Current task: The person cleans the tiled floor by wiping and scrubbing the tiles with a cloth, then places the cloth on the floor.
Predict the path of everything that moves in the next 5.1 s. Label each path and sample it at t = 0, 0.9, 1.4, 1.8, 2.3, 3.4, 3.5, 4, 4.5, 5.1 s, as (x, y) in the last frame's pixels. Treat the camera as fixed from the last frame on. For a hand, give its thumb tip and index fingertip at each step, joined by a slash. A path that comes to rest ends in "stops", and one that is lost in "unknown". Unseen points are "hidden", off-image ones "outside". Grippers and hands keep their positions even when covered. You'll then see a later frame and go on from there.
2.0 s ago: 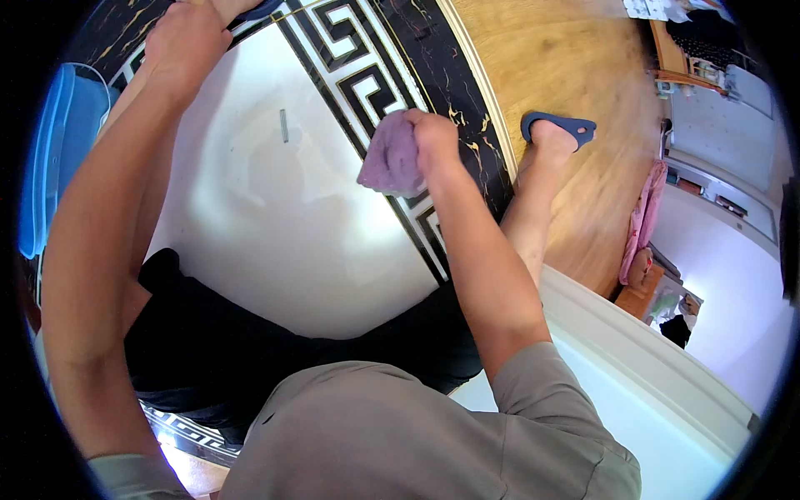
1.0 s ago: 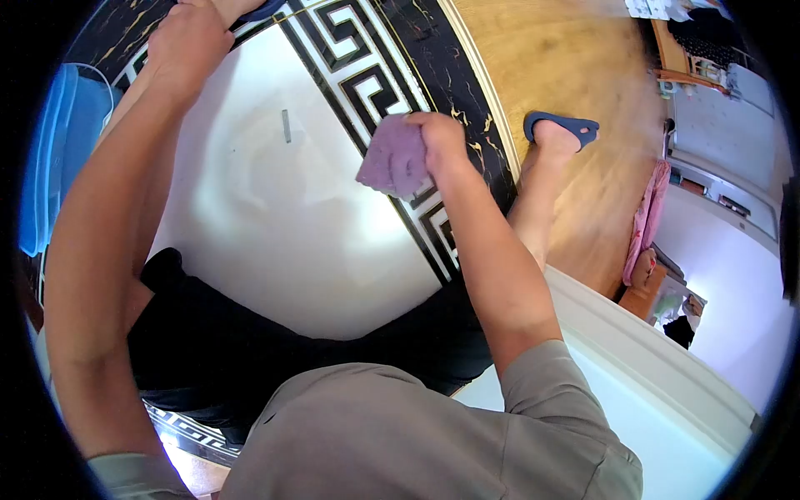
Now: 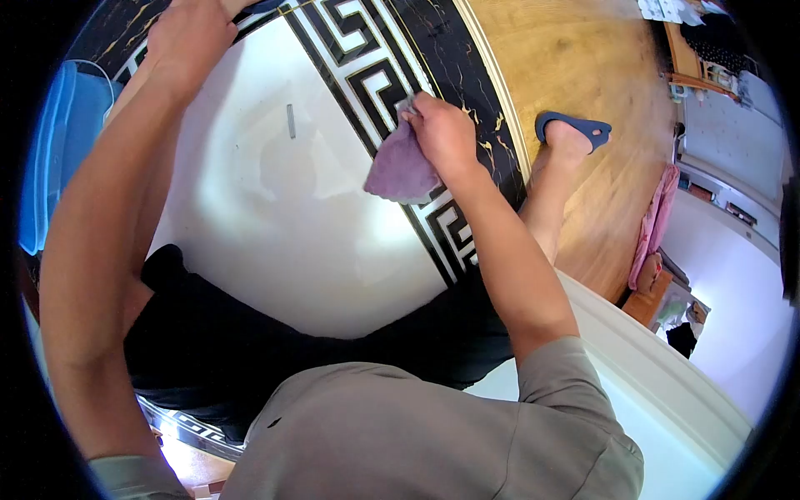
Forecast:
purple cleaning cloth: (401, 164) (398, 160) (401, 166) (398, 166) (411, 163) (401, 161) (401, 160) (395, 145) (391, 143) (387, 143)
right hand: (410, 113)/(417, 111) (402, 104)/(416, 105) (403, 111)/(419, 109) (400, 112)/(415, 109) (422, 111)/(424, 110) (412, 108)/(426, 123) (413, 107)/(422, 122) (411, 96)/(409, 103) (405, 93)/(400, 100) (404, 96)/(403, 103)

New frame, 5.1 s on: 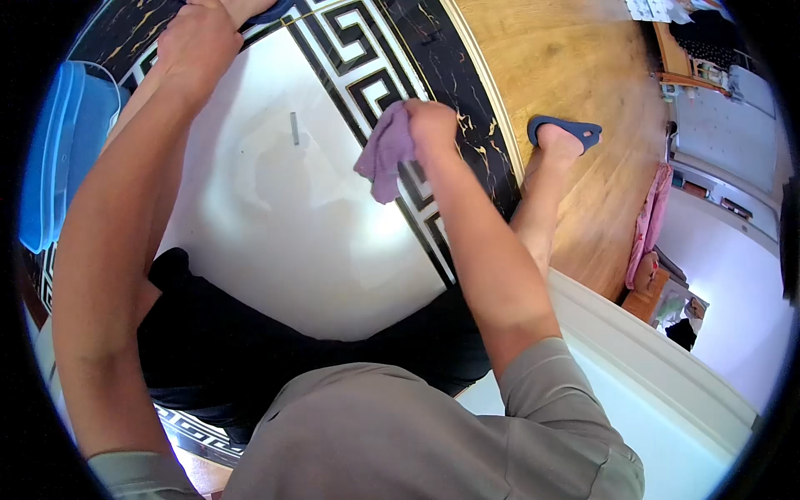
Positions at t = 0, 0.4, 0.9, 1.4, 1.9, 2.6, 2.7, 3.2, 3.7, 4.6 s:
purple cleaning cloth: (386, 149) (379, 164) (405, 157) (361, 204) (389, 191) (396, 157) (395, 148) (398, 135) (392, 122) (391, 149)
right hand: (402, 104)/(401, 110) (384, 123)/(383, 131) (438, 109)/(445, 110) (359, 166)/(358, 157) (412, 141)/(416, 132) (408, 104)/(418, 100) (404, 93)/(416, 89) (398, 85)/(409, 80) (391, 70)/(403, 65) (401, 90)/(414, 88)

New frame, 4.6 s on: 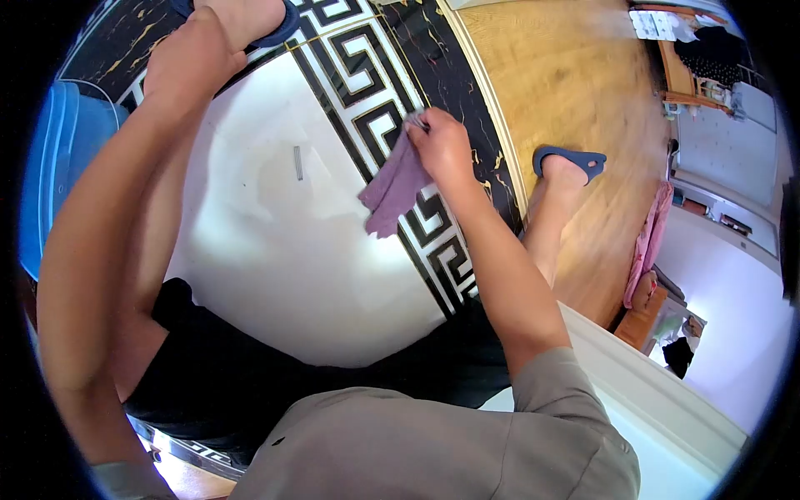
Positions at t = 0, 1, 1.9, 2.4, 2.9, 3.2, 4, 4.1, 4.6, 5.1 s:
purple cleaning cloth: (396, 185) (387, 182) (383, 173) (375, 184) (373, 179) (375, 179) (377, 176) (372, 177) (374, 173) (367, 195)
left hand: (231, 51)/(201, 31) (230, 47)/(201, 32) (217, 53)/(200, 43) (229, 53)/(202, 32) (224, 54)/(202, 42) (215, 60)/(200, 58) (212, 60)/(197, 57) (219, 57)/(202, 52) (217, 58)/(200, 52) (223, 48)/(201, 31)
right hand: (408, 125)/(421, 123) (399, 125)/(413, 120) (392, 115)/(406, 114) (394, 133)/(400, 144) (390, 128)/(391, 140) (394, 124)/(393, 135) (398, 128)/(390, 132) (393, 130)/(386, 134) (400, 127)/(396, 139) (393, 146)/(398, 149)

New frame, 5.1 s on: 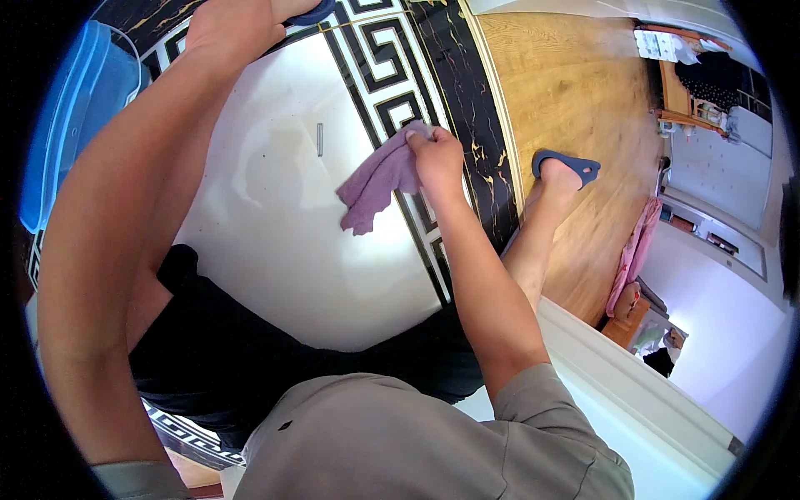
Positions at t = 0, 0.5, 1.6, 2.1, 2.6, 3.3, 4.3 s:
purple cleaning cloth: (380, 177) (369, 185) (387, 209) (399, 189) (399, 191) (403, 188) (365, 233)
right hand: (409, 134)/(413, 137) (386, 146)/(392, 142) (429, 193)/(427, 179) (438, 152)/(435, 136) (431, 147)/(424, 135) (438, 149)/(429, 136) (383, 188)/(377, 173)

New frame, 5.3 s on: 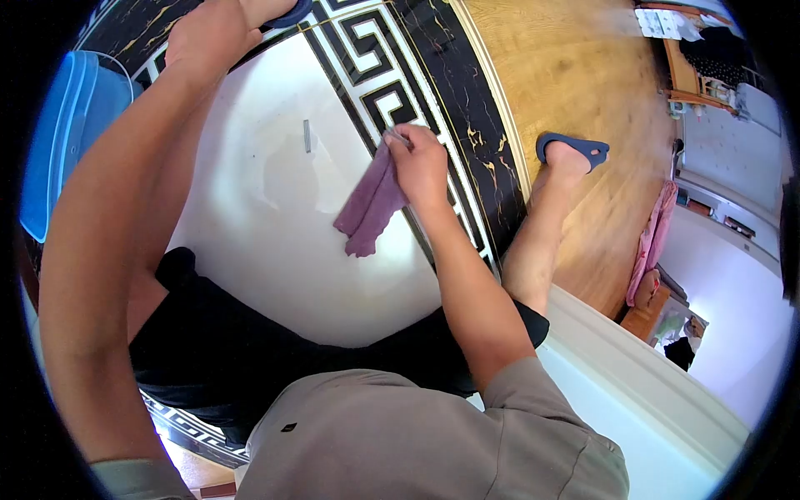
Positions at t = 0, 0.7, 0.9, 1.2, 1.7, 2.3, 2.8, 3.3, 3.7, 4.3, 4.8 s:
purple cleaning cloth: (374, 200) (371, 164) (376, 153) (378, 150) (373, 151) (372, 151) (377, 170) (385, 159) (384, 155) (382, 152) (388, 182)
right hand: (393, 138)/(395, 130) (380, 102)/(386, 108) (390, 96)/(397, 97) (394, 93)/(400, 96) (390, 98)/(394, 103) (389, 95)/(396, 102) (407, 116)/(413, 122) (400, 98)/(412, 98) (400, 92)/(409, 93) (400, 80)/(408, 86) (429, 126)/(429, 126)

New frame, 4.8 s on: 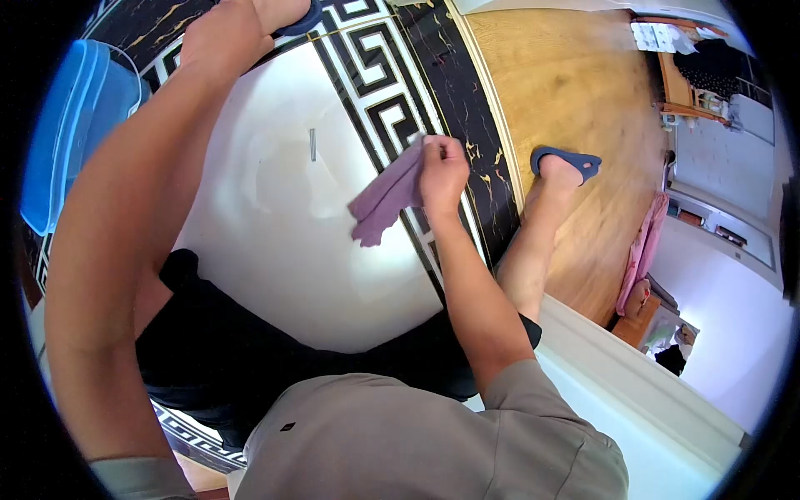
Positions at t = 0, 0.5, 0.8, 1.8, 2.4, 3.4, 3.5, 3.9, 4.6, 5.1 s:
purple cleaning cloth: (389, 192) (381, 211) (382, 213) (378, 181) (377, 202) (381, 163) (382, 163) (379, 167) (368, 184) (376, 169)
right hand: (430, 140)/(430, 140) (405, 171)/(406, 156) (411, 166)/(413, 162) (388, 118)/(393, 119) (391, 140)/(389, 134) (407, 106)/(405, 94) (406, 107)/(403, 96) (399, 110)/(392, 99) (376, 122)/(366, 114) (400, 98)/(402, 92)

